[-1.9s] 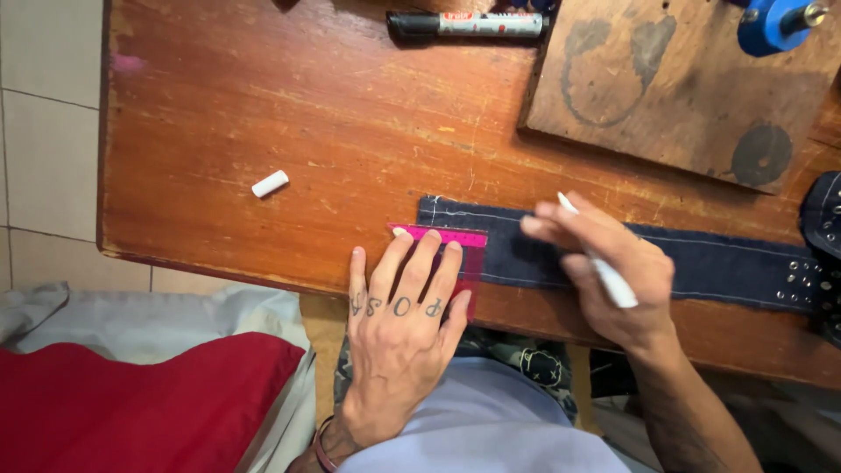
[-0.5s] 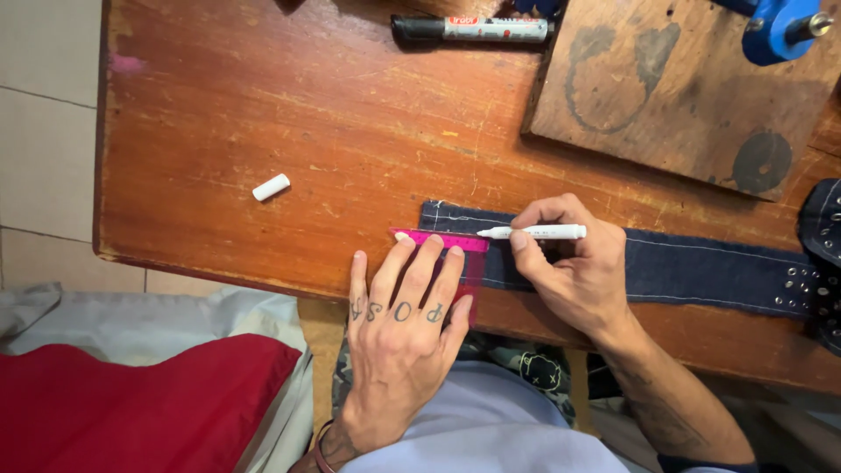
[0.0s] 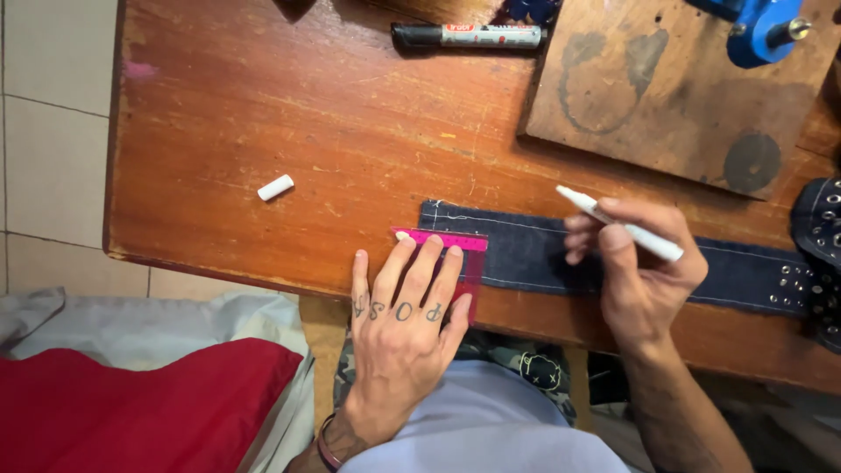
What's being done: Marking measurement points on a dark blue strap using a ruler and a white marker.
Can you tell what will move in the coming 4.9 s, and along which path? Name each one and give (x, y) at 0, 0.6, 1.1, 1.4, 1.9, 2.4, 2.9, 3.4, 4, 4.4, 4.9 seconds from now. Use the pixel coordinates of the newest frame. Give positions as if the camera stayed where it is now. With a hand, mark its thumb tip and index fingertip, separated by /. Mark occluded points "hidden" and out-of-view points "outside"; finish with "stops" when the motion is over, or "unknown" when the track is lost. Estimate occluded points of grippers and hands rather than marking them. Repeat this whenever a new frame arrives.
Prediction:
pink transparent triangular ruler: (469, 260) (524, 268) (497, 263) (497, 263) (495, 261) (501, 257) (518, 257) (518, 250) (517, 246) (516, 246) (517, 237)
white marker pen: (619, 223) (590, 230) (566, 228) (567, 227) (567, 223) (583, 213) (602, 222) (605, 213) (604, 208) (604, 210) (688, 215)
dark blue denim strap with eyelets: (723, 276) (723, 276) (723, 276) (723, 276) (723, 276) (730, 269) (734, 278) (733, 263) stops
left hand: (466, 299)/(456, 253) (519, 308)/(512, 260) (490, 301)/(484, 256) (490, 301)/(487, 254) (488, 301)/(485, 254) (497, 297)/(494, 249) (506, 298)/(510, 251) (506, 291)/(511, 242) (505, 286)/(509, 236) (505, 285)/(509, 236) (505, 280)/(509, 229)
right hand: (610, 224)/(606, 209) (576, 238)/(574, 213) (531, 262)/(549, 220) (532, 261)/(547, 219) (531, 260)/(550, 217) (545, 255)/(566, 207) (560, 262)/(588, 216) (561, 250)/(591, 203) (559, 247)/(588, 200) (561, 246)/(589, 199) (665, 215)/(666, 196)

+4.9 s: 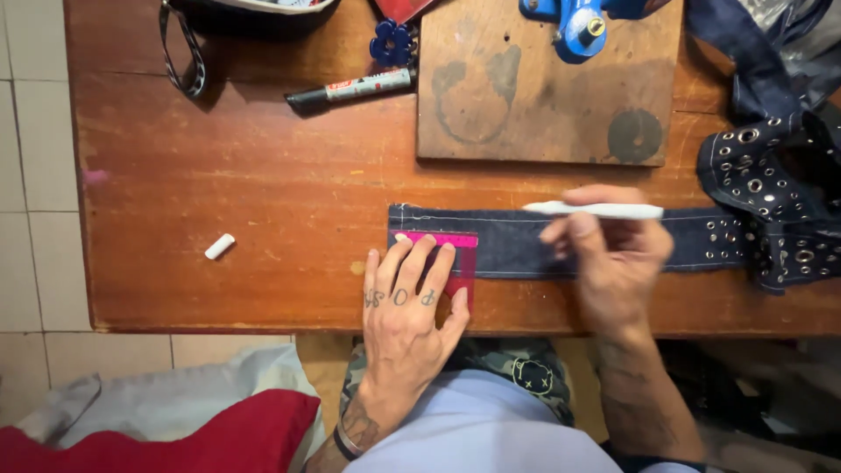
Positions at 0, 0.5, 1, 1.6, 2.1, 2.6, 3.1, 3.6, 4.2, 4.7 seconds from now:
pink transparent triangular ruler: (460, 255) (463, 259) (462, 259) (461, 261) (466, 259) (517, 262) (505, 260) (496, 256) (489, 256) (484, 257)
white marker pen: (594, 210) (523, 226) (514, 229) (508, 230) (596, 222) (573, 220) (567, 211) (549, 229) (542, 236) (536, 238)
left hand: (460, 294)/(449, 249) (461, 295)/(451, 250) (461, 298)/(451, 252) (462, 299)/(450, 252) (465, 299)/(455, 255) (518, 300)/(507, 256) (507, 299)/(494, 255) (494, 296)/(483, 250) (491, 294)/(475, 250) (488, 295)/(472, 251)
right hand: (575, 214)/(574, 197) (510, 232)/(518, 219) (500, 231)/(509, 221) (493, 231)/(502, 225) (572, 234)/(572, 213) (535, 250)/(548, 219) (530, 249)/(542, 216) (523, 259)/(524, 230) (523, 259)/(514, 233) (522, 261)/(513, 236)

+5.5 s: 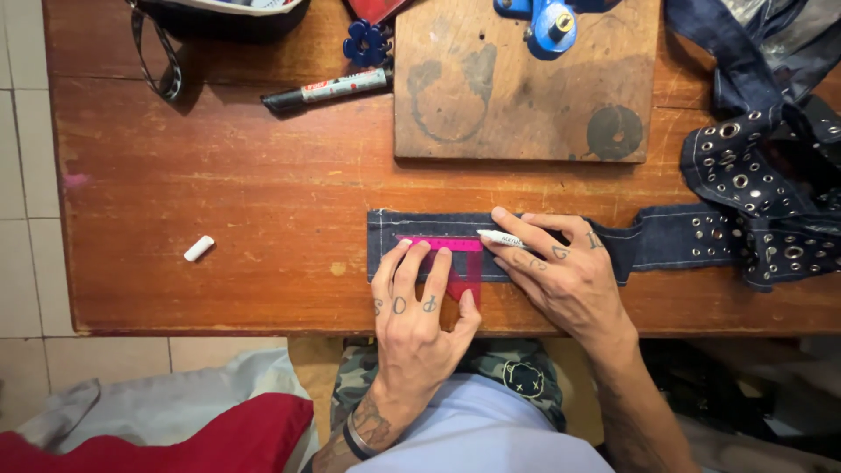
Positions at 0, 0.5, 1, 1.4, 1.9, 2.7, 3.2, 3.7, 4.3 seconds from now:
pink transparent triangular ruler: (460, 259) (460, 260) (461, 260) (461, 264) (458, 260) (460, 263) (424, 261) (447, 273) (486, 269)
white marker pen: (513, 242) (514, 241) (523, 232) (585, 225) (522, 225) (513, 226) (688, 230) (680, 268) (571, 287)
dark blue denim strap with eyelets: (649, 238) (649, 238) (649, 238) (649, 238) (649, 238) (649, 238) (620, 237) (633, 252) (637, 246)
left hand: (463, 294)/(446, 253) (465, 295)/(446, 252) (464, 296)/(447, 254) (461, 295)/(444, 255) (463, 296)/(443, 255) (464, 296)/(445, 256) (429, 291)/(407, 252) (450, 307)/(427, 269) (498, 313)/(472, 261)
right hand: (505, 260)/(488, 237) (504, 263)/(487, 237) (504, 261)/(495, 232) (536, 249)/(549, 216) (515, 214)/(516, 217) (501, 218)/(509, 219) (640, 253)/(647, 223) (625, 281)/(644, 257) (536, 308)/(536, 283)

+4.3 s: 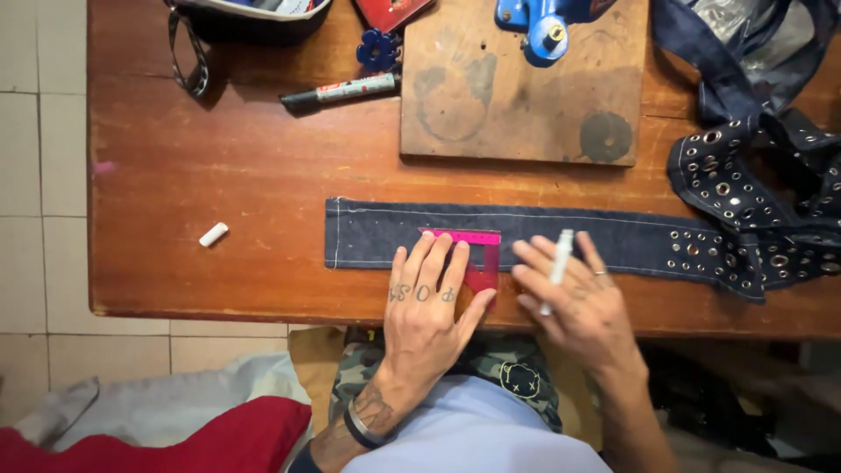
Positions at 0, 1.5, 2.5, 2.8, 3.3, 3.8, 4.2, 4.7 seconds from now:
pink transparent triangular ruler: (478, 252) (446, 242) (441, 243) stops
white marker pen: (557, 271) (509, 258) (498, 257) (497, 260) (496, 258) (497, 259) stops
left hand: (489, 294)/(465, 243) (457, 276)/(419, 238) (450, 281)/(429, 241) stops
right hand: (524, 292)/(524, 266) (501, 286)/(480, 264) (495, 288)/(472, 268) stops

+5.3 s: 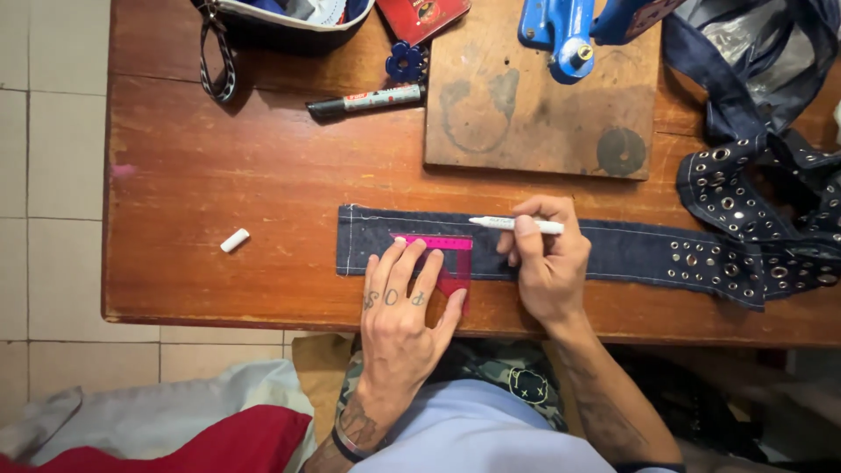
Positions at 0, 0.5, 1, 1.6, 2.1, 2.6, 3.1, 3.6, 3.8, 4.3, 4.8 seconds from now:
pink transparent triangular ruler: (451, 258) (450, 257) (450, 255) (451, 255) (475, 263) (484, 258) (481, 252) stops
white marker pen: (516, 225) (509, 227) (505, 226) (499, 232) (583, 214) (576, 216) (565, 213) stops
left hand: (458, 294)/(439, 254) (457, 293)/(438, 253) (458, 293)/(439, 252) (458, 293)/(439, 252) (478, 298)/(459, 259) (490, 293)/(473, 254) (488, 290)/(475, 246) (484, 288)/(470, 244) (483, 289)/(469, 243) (487, 287)/(477, 245) (487, 289)/(476, 243)
right hand: (524, 216)/(512, 211) (513, 213)/(512, 219) (507, 216)/(508, 220) (491, 222)/(504, 223) (599, 203)/(588, 205) (590, 209)/(581, 209) (579, 208)/(571, 208) (577, 207)/(571, 205) stops

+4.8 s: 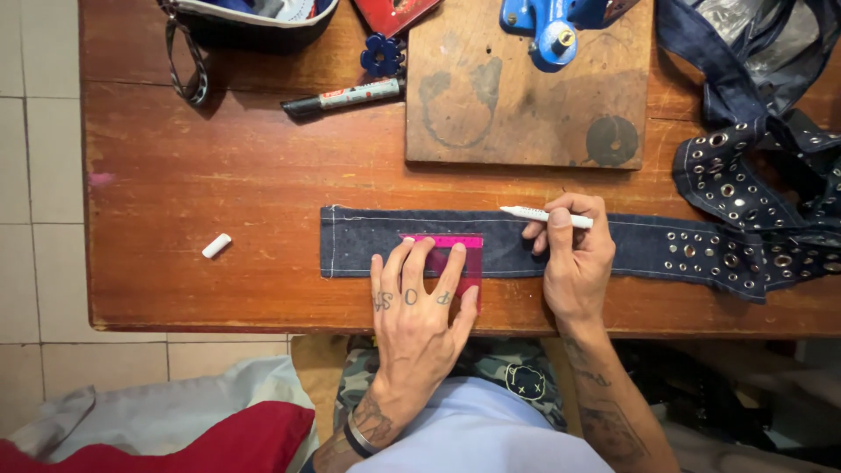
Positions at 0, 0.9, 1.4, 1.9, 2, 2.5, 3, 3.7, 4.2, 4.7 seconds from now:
pink transparent triangular ruler: (464, 256) (463, 254) (461, 257) (462, 257) (462, 257) (464, 258) (499, 261) (489, 259) stops
white marker pen: (547, 215) (544, 216) (519, 231) (512, 233) (512, 233) (563, 230) (574, 229) stops
left hand: (472, 294)/(459, 248) (471, 294)/(458, 249) (470, 292)/(457, 247) (470, 294)/(457, 248) (469, 296)/(458, 250) (470, 294)/(459, 251) (508, 296)/(496, 255) (495, 296)/(486, 253) stops
right hand: (557, 210)/(553, 208) (555, 212)/(550, 210) (521, 224)/(522, 223) (512, 227)/(515, 226) (511, 228)/(514, 227) (573, 224)/(564, 225) (531, 259)/(543, 227) (520, 264)/(539, 224) stops

